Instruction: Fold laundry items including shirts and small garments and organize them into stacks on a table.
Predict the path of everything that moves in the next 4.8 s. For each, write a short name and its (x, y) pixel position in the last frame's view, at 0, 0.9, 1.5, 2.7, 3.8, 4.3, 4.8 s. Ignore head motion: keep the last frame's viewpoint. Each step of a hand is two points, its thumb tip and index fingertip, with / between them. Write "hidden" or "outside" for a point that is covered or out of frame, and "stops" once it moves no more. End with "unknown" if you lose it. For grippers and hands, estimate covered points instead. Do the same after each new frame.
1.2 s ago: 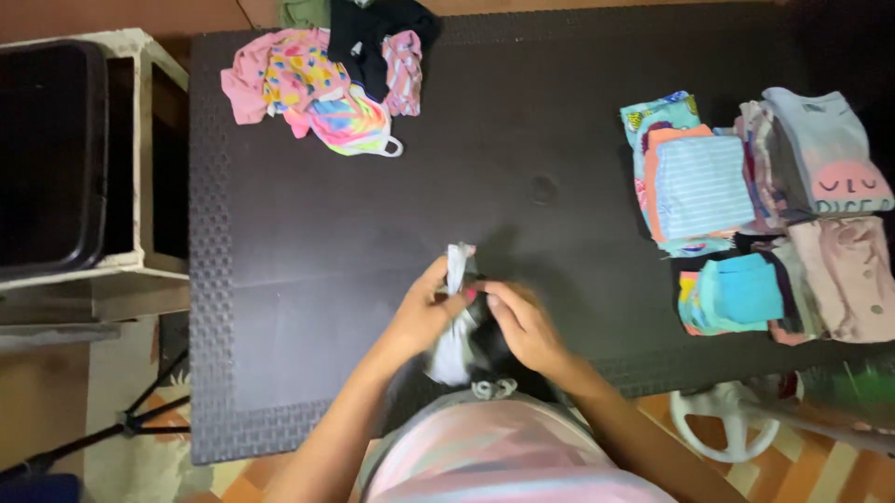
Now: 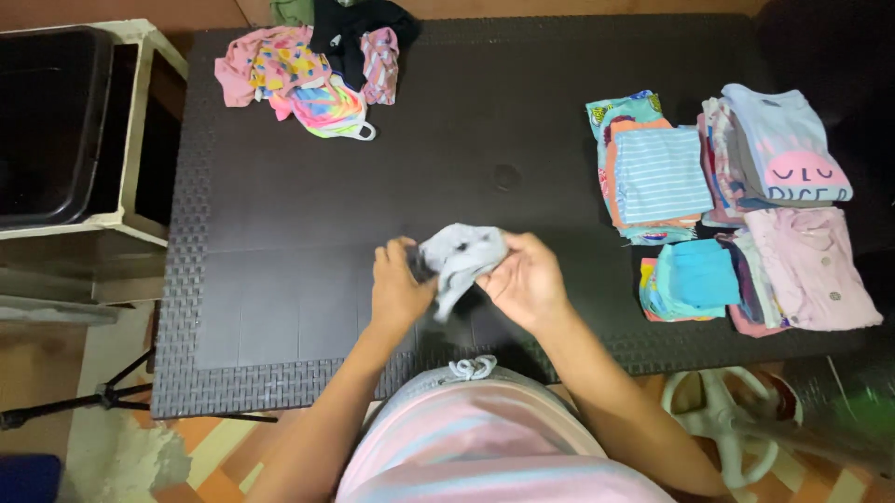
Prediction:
light grey underwear: (459, 260) (437, 322) (434, 289) (449, 291) (439, 270) (447, 286) (445, 300)
left hand: (437, 280)/(408, 241) (468, 305)/(465, 258) (412, 314)/(397, 304) (415, 332)/(408, 322) (437, 285)/(437, 253) (445, 291)/(442, 270) (450, 292)/(457, 269)
right hand: (501, 230)/(484, 229) (466, 225)/(430, 248) (454, 292)/(476, 297) (517, 314)/(509, 306) (448, 279)/(450, 246) (458, 272)/(474, 234) (458, 272)/(453, 280)

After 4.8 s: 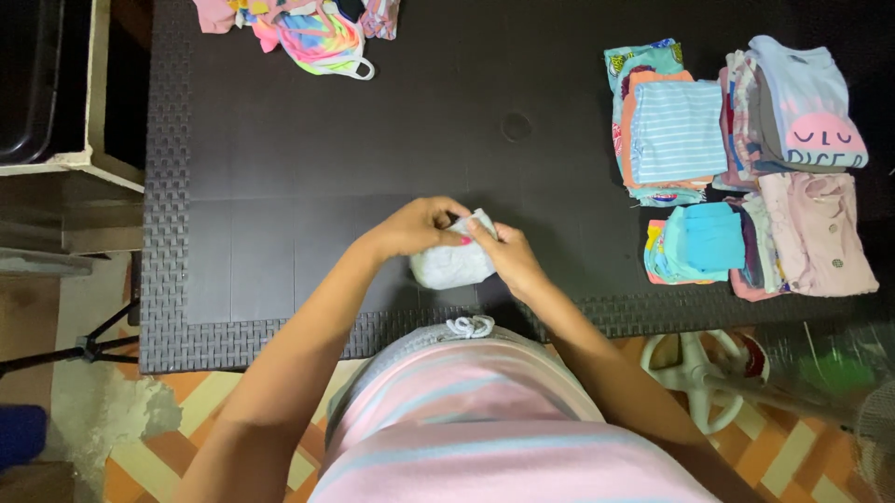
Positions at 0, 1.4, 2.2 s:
light grey underwear: (456, 256) (471, 258) (683, 229)
left hand: (463, 246)/(469, 224) (467, 250)/(448, 249) (672, 217)/(664, 224)
right hand: (470, 226)/(462, 236) (481, 246)/(482, 222) (708, 216)/(708, 200)

